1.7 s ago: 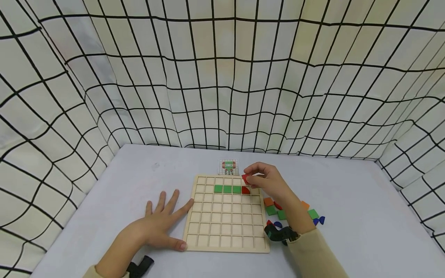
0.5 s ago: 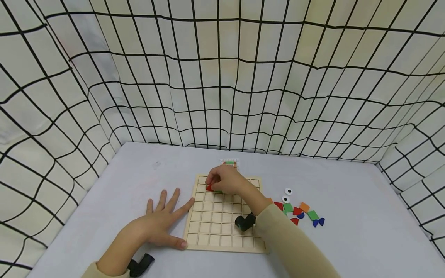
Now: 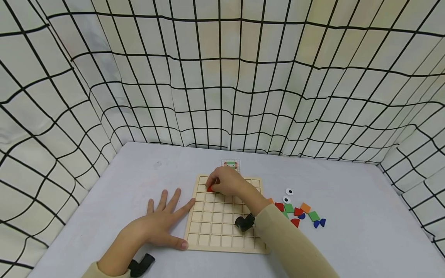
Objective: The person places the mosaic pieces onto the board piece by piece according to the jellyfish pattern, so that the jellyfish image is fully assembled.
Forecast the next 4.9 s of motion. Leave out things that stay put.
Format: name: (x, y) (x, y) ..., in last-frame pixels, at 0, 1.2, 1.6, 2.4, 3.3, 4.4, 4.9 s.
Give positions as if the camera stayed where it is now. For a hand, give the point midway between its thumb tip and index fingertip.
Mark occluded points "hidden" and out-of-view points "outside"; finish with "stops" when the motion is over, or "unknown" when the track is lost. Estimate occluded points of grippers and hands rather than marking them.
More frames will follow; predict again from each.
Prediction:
orange square tile: (270, 201) (270, 201) (270, 201) (270, 201) (270, 202) (266, 198) (256, 198)
right hand: (201, 187) (228, 175) (265, 174) (261, 196) (261, 202) (256, 198) (247, 196)

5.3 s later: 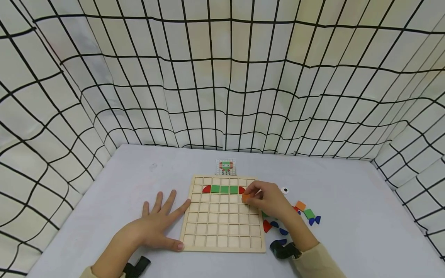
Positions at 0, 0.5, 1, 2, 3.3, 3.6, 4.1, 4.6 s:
red quarter-circle tile: (275, 205) (275, 205) (275, 205) (275, 205) (275, 204) (275, 205) (272, 201) (268, 193)
right hand: (237, 197) (234, 198) (233, 199) (253, 186) (265, 206) (266, 207) (261, 203) (255, 195)

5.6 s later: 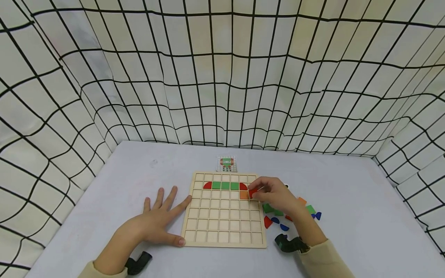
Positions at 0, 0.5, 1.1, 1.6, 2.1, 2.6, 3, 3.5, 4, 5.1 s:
red quarter-circle tile: (252, 193) (245, 201) (246, 204) stops
green square tile: (287, 202) (287, 202) (287, 202) (287, 202) (287, 202) (287, 202) (287, 202) (286, 202) (284, 201) (262, 193)
right hand: (241, 192) (235, 200) (236, 204) (232, 206) (245, 192) (262, 184) (274, 186) (277, 202) (275, 201) (254, 190)

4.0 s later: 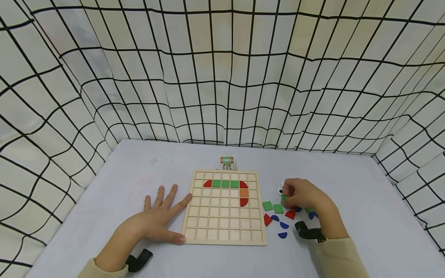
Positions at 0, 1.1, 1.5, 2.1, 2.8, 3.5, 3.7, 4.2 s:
green square tile: (284, 199) (262, 191) (253, 195) (244, 199) (235, 194) (232, 200) stops
right hand: (275, 199) (254, 188) (244, 192) (237, 198) (228, 192) (225, 199) stops

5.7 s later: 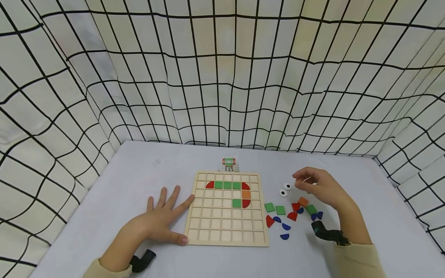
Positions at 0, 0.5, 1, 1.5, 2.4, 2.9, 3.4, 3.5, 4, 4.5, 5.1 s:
green square tile: (280, 210) (280, 210) (280, 210) (279, 209) (280, 209) (277, 206) (274, 204) (273, 203) (267, 196) (246, 176) (234, 188)
right hand: (283, 181) (274, 191) (267, 204) (268, 209) (270, 209) (267, 204) (265, 200) (264, 200) (258, 192) (239, 175) (226, 188)

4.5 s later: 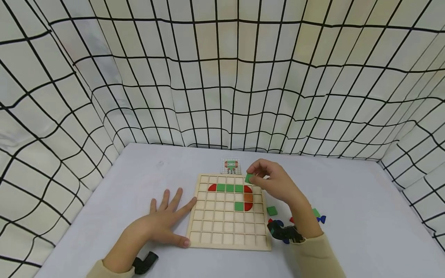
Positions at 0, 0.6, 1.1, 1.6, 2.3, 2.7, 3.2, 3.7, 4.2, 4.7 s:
green square tile: (248, 178) (236, 191) (229, 204) stops
green square tile: (272, 211) (272, 211) (272, 211) (272, 211) (272, 211) (272, 211) (270, 211) (269, 213) (269, 211) (265, 201)
right hand: (241, 177) (228, 191) (222, 202) (222, 203) (257, 191) (262, 205) (262, 209) (261, 212) (261, 212) (256, 200)

